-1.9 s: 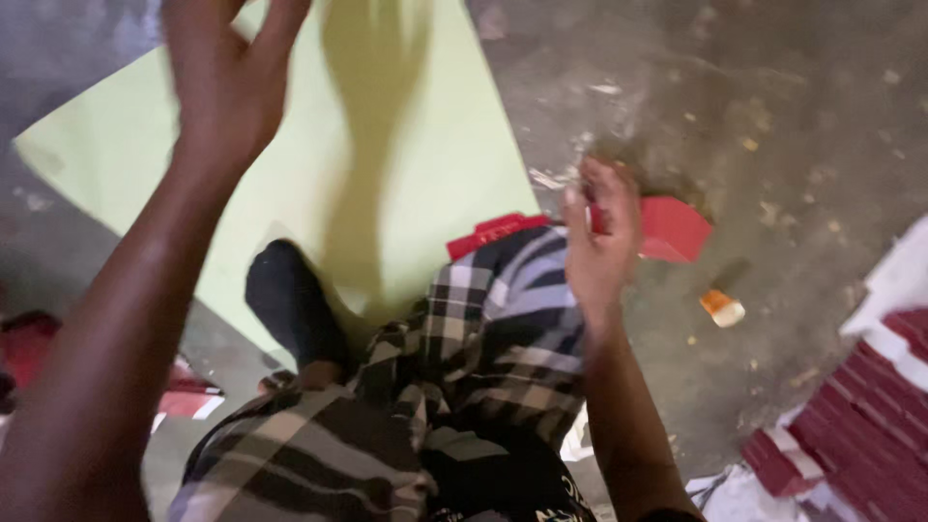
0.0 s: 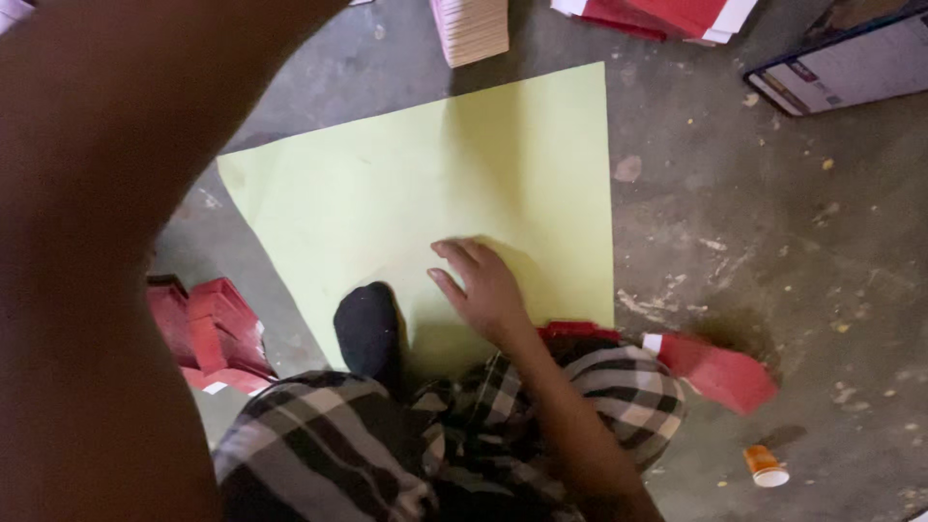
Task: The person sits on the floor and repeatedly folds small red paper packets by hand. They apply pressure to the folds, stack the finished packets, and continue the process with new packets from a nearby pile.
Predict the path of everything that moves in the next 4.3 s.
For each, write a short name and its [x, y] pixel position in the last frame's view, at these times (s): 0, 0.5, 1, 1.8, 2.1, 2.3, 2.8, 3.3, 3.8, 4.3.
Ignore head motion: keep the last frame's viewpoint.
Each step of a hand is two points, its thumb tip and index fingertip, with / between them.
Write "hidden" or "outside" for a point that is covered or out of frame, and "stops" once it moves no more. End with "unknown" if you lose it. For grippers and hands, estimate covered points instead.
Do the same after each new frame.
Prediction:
bundle of red paper packets with white ends: [473, 29] [473, 29] [471, 155] [469, 283] [475, 275] [460, 279] [451, 309] [450, 296] [464, 285] [446, 257]
right hand: [432, 272]/[436, 249] [430, 273]/[436, 248] [437, 250]/[439, 229] [486, 306]/[491, 297] [478, 302]/[483, 278] [469, 305]/[499, 272] [469, 299]/[472, 285] [461, 304]/[479, 277] [471, 299]/[493, 268] [444, 288]/[448, 262]

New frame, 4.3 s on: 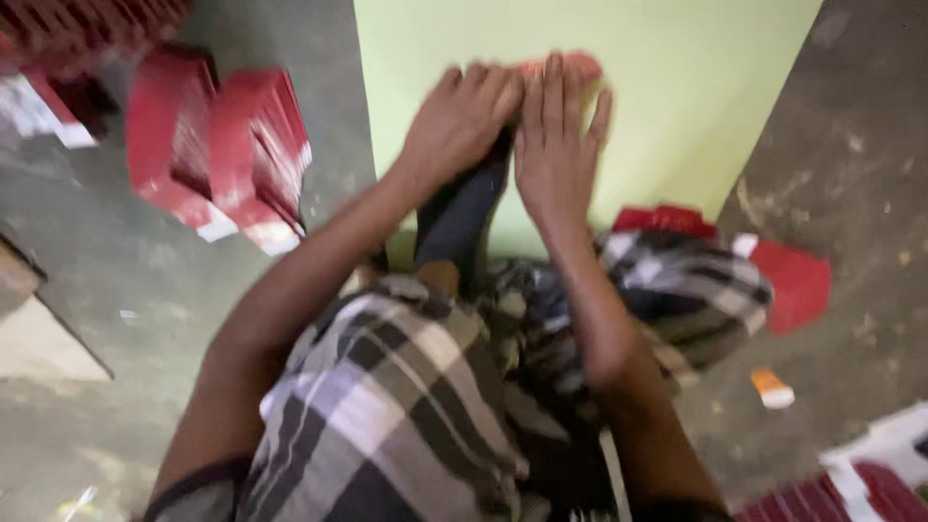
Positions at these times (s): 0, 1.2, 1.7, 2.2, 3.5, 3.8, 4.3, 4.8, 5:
bundle of red paper packets with white ends: [544, 71] [574, 140] [581, 139] [598, 142] [541, 131] stops
left hand: [504, 107]/[514, 69] [543, 156]/[555, 138] [545, 156]/[554, 138] [559, 155]/[570, 138] [518, 178]/[537, 123] [526, 180]/[537, 121] stops
right hand: [520, 122]/[557, 66] [571, 158]/[572, 154] [572, 150]/[587, 166] [582, 150]/[590, 144] [619, 100]/[610, 98] [608, 107]/[607, 99] [600, 114]/[613, 104] [605, 114]/[605, 108] [603, 116]/[604, 110]

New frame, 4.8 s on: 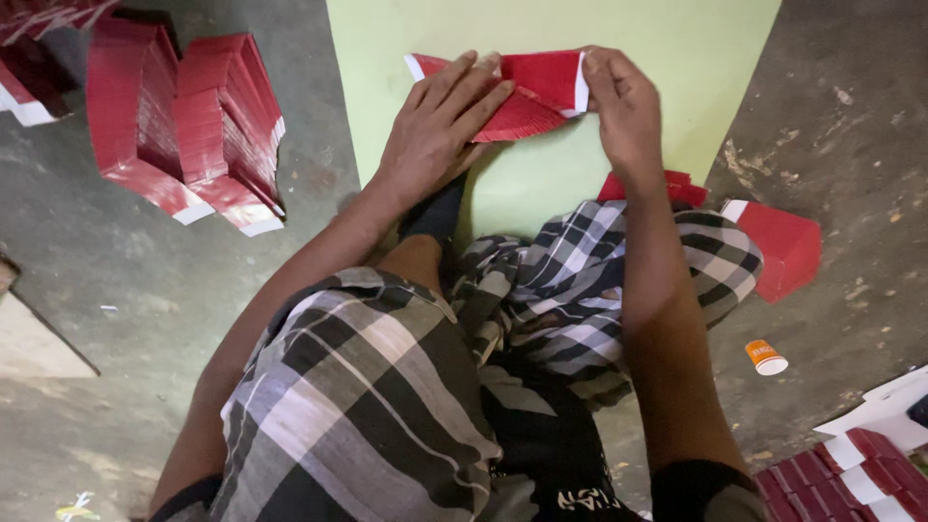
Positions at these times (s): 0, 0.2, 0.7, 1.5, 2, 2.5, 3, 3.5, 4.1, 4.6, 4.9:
left hand: [500, 144]/[507, 79] [502, 147]/[506, 80] [503, 155]/[502, 80] [499, 156]/[500, 83] [501, 158]/[499, 85] [499, 163]/[505, 91] [499, 163]/[502, 94] [500, 163]/[500, 90] [499, 162]/[494, 91] stops
right hand: [579, 72]/[579, 66] [577, 74]/[578, 69] [561, 80]/[573, 62] [555, 82]/[562, 64] [551, 80]/[563, 61] [550, 85]/[563, 63] [548, 88]/[559, 63] [553, 80]/[557, 59] [542, 88]/[556, 60] [547, 84]/[554, 65] [539, 88]/[552, 63]

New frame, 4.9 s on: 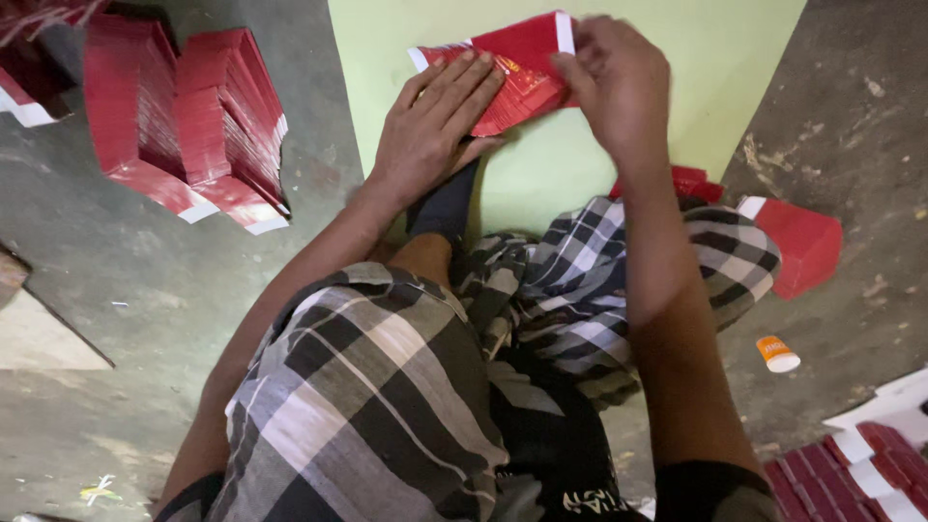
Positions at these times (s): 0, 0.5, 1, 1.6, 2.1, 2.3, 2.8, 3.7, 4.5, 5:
bundle of red paper packets with white ends: [509, 71] [505, 73] [502, 76] [500, 72] [498, 71] [499, 72] [497, 74] [489, 74] stops
left hand: [501, 143]/[497, 67] [498, 143]/[492, 66] [491, 147]/[485, 70] [497, 151]/[482, 74] [489, 143]/[479, 72] [469, 124]/[481, 72] [461, 115]/[482, 77] [457, 114]/[474, 78] [452, 114]/[464, 80] [457, 115]/[464, 82]
right hand: [549, 60]/[563, 31] [545, 62]/[560, 34] [534, 64]/[546, 36] [540, 62]/[554, 40] [526, 73]/[533, 43] [535, 59]/[549, 36] [526, 66]/[538, 34] [512, 67]/[526, 38] stops

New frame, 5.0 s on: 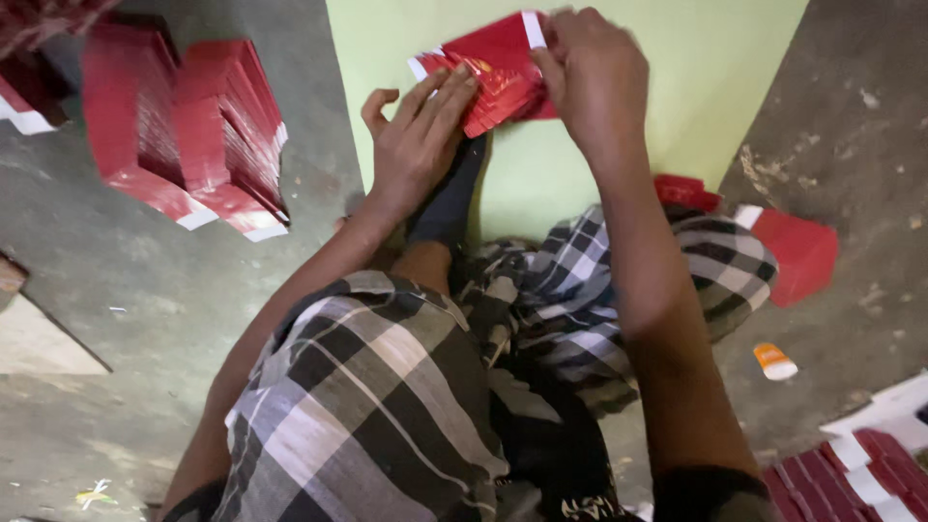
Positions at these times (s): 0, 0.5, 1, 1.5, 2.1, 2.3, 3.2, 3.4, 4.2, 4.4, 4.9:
bundle of red paper packets with white ends: [490, 71] [493, 64] [490, 61] [492, 60] [489, 58] [486, 58] [494, 52] [491, 56] [519, 37] [531, 61] [549, 67]
left hand: [461, 113]/[469, 78] [455, 107]/[467, 69] [465, 109]/[468, 66] [465, 99]/[465, 62] [463, 96]/[459, 56] [465, 96]/[462, 55] [457, 87]/[454, 54] [456, 84]/[453, 42] [499, 70]/[492, 7] [514, 77]/[501, 10] [510, 87]/[511, 37]
right hand: [519, 59]/[535, 35] [520, 57]/[539, 33] [514, 54]/[530, 26] [510, 54]/[529, 25] [503, 54]/[522, 19] [502, 53]/[516, 15] [508, 54]/[519, 28] [507, 61]/[521, 29] [501, 63]/[552, 23] [574, 81]/[620, 56] [618, 63]/[640, 74]

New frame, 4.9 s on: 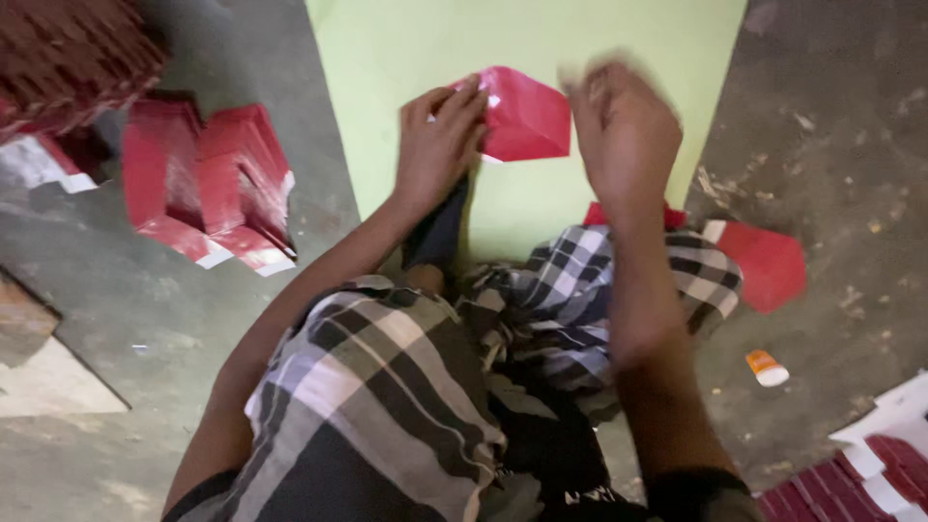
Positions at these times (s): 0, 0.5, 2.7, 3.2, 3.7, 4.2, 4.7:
bundle of red paper packets with white ends: hidden hidden hidden [479, 127] [436, 81] [499, 139] [525, 164]
left hand: [485, 132]/[481, 92] [454, 136]/[456, 96] unknown
right hand: [570, 109]/[593, 116] [561, 25]/[519, 59] [540, 65]/[539, 51] [497, 149]/[498, 135] [447, 120]/[459, 71] [513, 155]/[507, 160] [533, 177]/[526, 184]

